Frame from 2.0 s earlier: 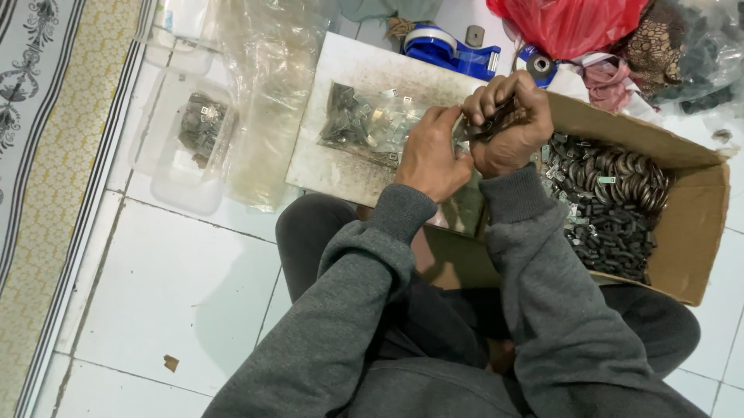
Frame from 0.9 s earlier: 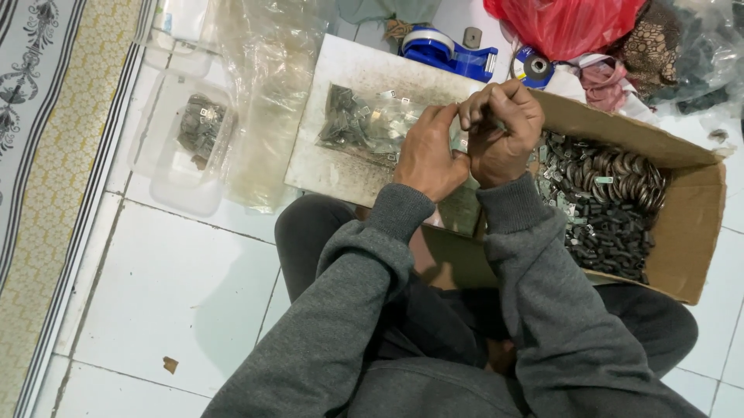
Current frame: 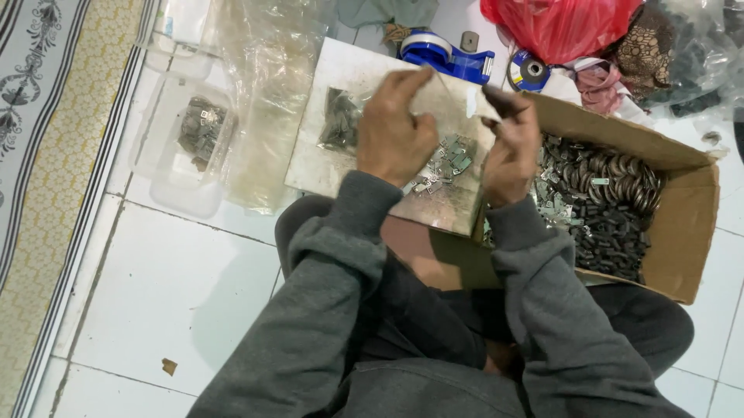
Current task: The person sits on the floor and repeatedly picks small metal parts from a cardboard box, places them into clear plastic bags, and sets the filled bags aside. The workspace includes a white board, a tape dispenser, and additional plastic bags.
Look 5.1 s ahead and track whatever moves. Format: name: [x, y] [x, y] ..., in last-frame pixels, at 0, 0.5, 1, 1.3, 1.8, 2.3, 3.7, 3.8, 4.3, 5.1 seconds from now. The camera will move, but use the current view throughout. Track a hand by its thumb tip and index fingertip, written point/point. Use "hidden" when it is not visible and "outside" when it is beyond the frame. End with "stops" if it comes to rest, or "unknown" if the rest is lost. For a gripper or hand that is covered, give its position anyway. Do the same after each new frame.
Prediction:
clear plastic bag of metal parts: [349, 118] [354, 69] [337, 117] [356, 123] [370, 126] [371, 125] [371, 125] [370, 125] [370, 125] [348, 118]
handful of small flat metal parts: [445, 165] [406, 143] [424, 149] [437, 142] [459, 131] [510, 104] [484, 124] [470, 134] [458, 145] [442, 162]
left hand: [424, 111]/[429, 68] [344, 55]/[343, 4] [410, 101]/[413, 48] [443, 115]/[442, 83] [451, 154]/[455, 110] [451, 155]/[452, 111] [453, 153]/[452, 107] [454, 154]/[453, 109] [450, 155]/[452, 110] [422, 111]/[419, 60]
right hand: [496, 127]/[497, 89] [389, 198]/[453, 125] [411, 146]/[422, 124] [438, 122]/[439, 131] [463, 101]/[457, 110] [542, 56]/[526, 83] [498, 113]/[488, 108] [499, 116]/[487, 108] [497, 122]/[481, 99] [464, 142]/[478, 108]

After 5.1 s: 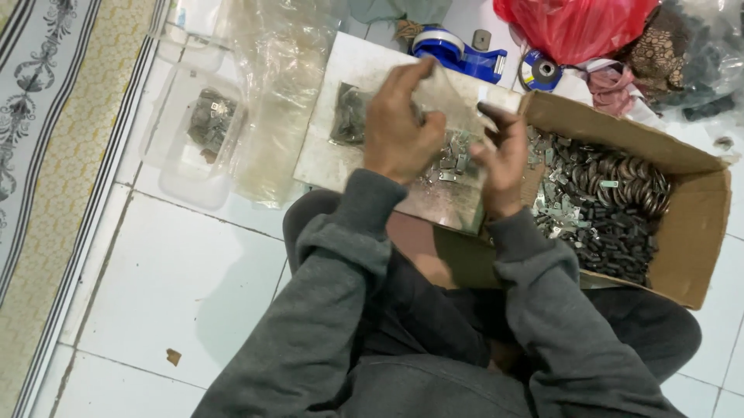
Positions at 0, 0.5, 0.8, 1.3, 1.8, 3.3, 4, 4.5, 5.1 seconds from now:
clear plastic bag of metal parts: [357, 115] [325, 91] [342, 81] [349, 117] [373, 122] [376, 121] [360, 115] [371, 90] [350, 111]
handful of small flat metal parts: [451, 160] [400, 128] [391, 122] [436, 123] [483, 124] hidden [409, 154] stops
left hand: [431, 109]/[430, 57] [306, 38]/outside [335, 47]/[332, 3] [440, 107]/[435, 53] [454, 144]/[460, 97] [459, 158]/[466, 108] [435, 121]/[445, 71] [344, 49]/[363, 8] [293, 90]/[288, 79]
right hand: [474, 141]/[488, 107] [384, 157]/[436, 100] [389, 136]/[397, 111] [419, 126]/[424, 125] [490, 100]/[476, 128] [518, 107]/[504, 120] [460, 109]/[466, 103] [388, 37]/[395, 17] [366, 67]/[361, 33]

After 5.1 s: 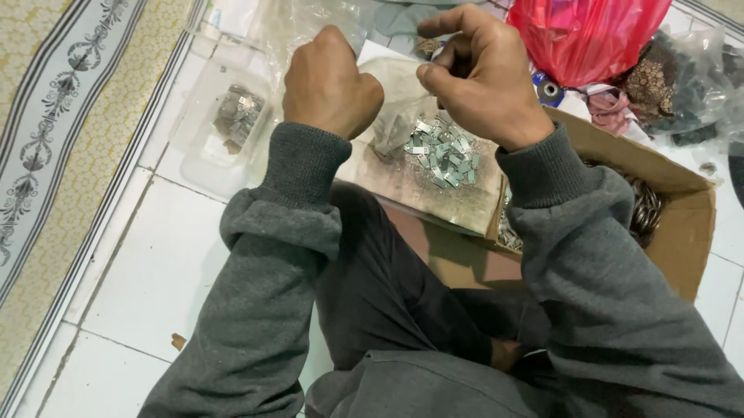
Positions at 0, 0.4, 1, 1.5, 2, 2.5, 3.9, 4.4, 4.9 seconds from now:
clear plastic bag of metal parts: [396, 104] [398, 105] [385, 99] [432, 95] [392, 123] [398, 127] stops
handful of small flat metal parts: [443, 152] [443, 152] [414, 125] [437, 137] hidden hidden [499, 143] [530, 139] [538, 106]
left hand: [349, 81]/[345, 71] [378, 59]/[345, 6] [354, 31]/[350, 5] [411, 54]/[410, 22] [484, 102]/[467, 108] [490, 114]/[477, 101] [484, 117]/[479, 109] [484, 109]/[480, 113] [490, 105]/[479, 129]
right hand: [423, 63]/[423, 33] [431, 52]/[437, 24] [387, 132]/[406, 107] [424, 150]/[422, 141] [447, 140]/[469, 107] [454, 129]/[458, 133] [512, 105]/[498, 128] [560, 110]/[549, 131] [569, 66]/[550, 92]

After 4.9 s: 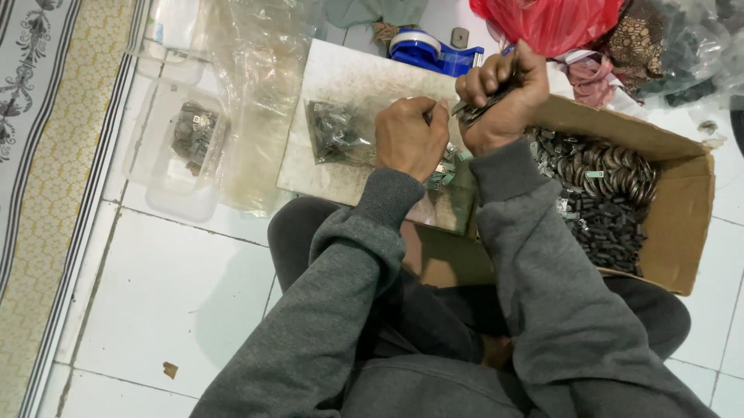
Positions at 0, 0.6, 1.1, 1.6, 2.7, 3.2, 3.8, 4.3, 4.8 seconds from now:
clear plastic bag of metal parts: [351, 132] [352, 132] [353, 132] [353, 132] [329, 130] [330, 130] [345, 132] stops
handful of small flat metal parts: [482, 104] [481, 106] [472, 115] [432, 171] [432, 171] [421, 152] [442, 137] [460, 123] [494, 98]
left hand: [443, 101]/[437, 126] [442, 100]/[441, 124] [442, 97]/[438, 126] [441, 101]/[438, 128] [406, 116]/[382, 80] [408, 117]/[389, 85] [431, 105]/[425, 113] [429, 103]/[428, 110] [435, 102]/[435, 105]
right hand: [521, 49]/[505, 79] [491, 84]/[491, 89] [491, 92]/[486, 96] [498, 93]/[481, 81] [431, 120]/[462, 85] [402, 171]/[418, 127] [419, 123]/[430, 118] [484, 79]/[471, 95] [539, 31]/[520, 53]

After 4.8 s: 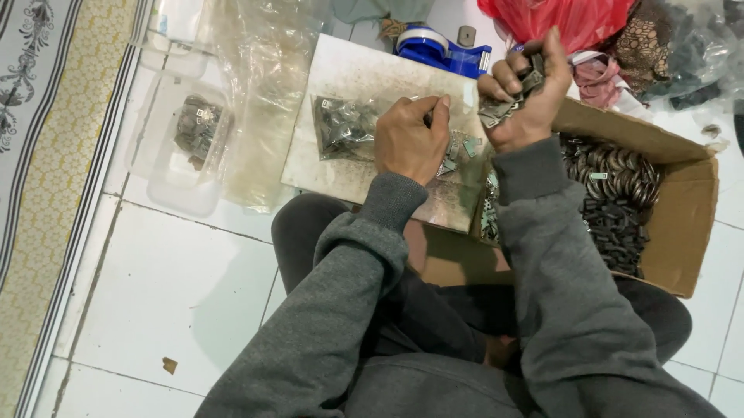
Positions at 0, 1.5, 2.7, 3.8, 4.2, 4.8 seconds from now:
clear plastic bag of metal parts: [355, 128] [363, 128] [364, 128] [363, 127] [348, 125] [341, 100]
handful of small flat metal parts: [509, 98] [480, 114] [452, 124] [434, 158] stops
left hand: [445, 101]/[444, 104] [448, 114]/[448, 126] [436, 123]/[434, 123] [440, 136]/[419, 119] [424, 130]/[388, 92] [327, 66]/outside
right hand: [554, 31]/[533, 53] [508, 97]/[498, 95] [489, 103]/[453, 99] [447, 136]/[449, 125] [440, 91]/[440, 95] [401, 61]/[381, 57]

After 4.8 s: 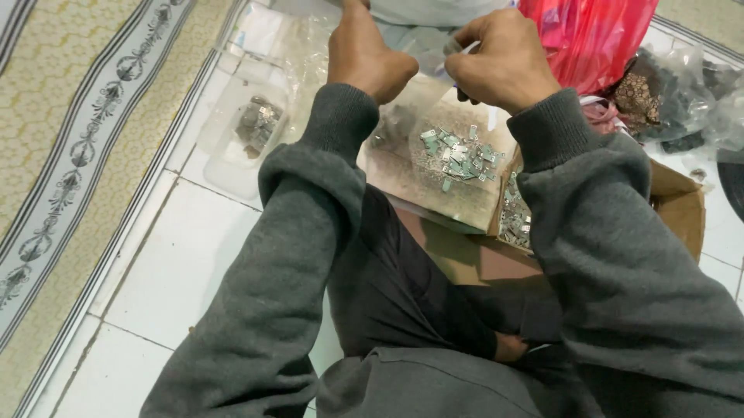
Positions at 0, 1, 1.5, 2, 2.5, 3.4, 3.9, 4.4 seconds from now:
clear plastic bag of metal parts: [407, 93] [405, 69] [412, 76] [413, 71] [413, 97] [396, 142] [407, 138] [400, 117]
handful of small flat metal parts: [459, 156] [459, 156] [459, 156] [453, 145] [439, 137] [452, 138] [468, 136] [487, 123]
left hand: [401, 66]/[373, 7] [381, 45]/[371, 48] [378, 44]/[379, 64] [401, 36]/[400, 53] [401, 55]/[387, 55] [424, 203]/[413, 205] [474, 176]/[461, 171] [468, 128]/[444, 115]
right hand: [462, 65]/[444, 63] [425, 35]/[440, 46] [473, 75]/[483, 43] [424, 163]/[494, 132] [415, 142]/[432, 116] [435, 131]/[450, 141] [450, 122]/[460, 142] [490, 97]/[485, 122]

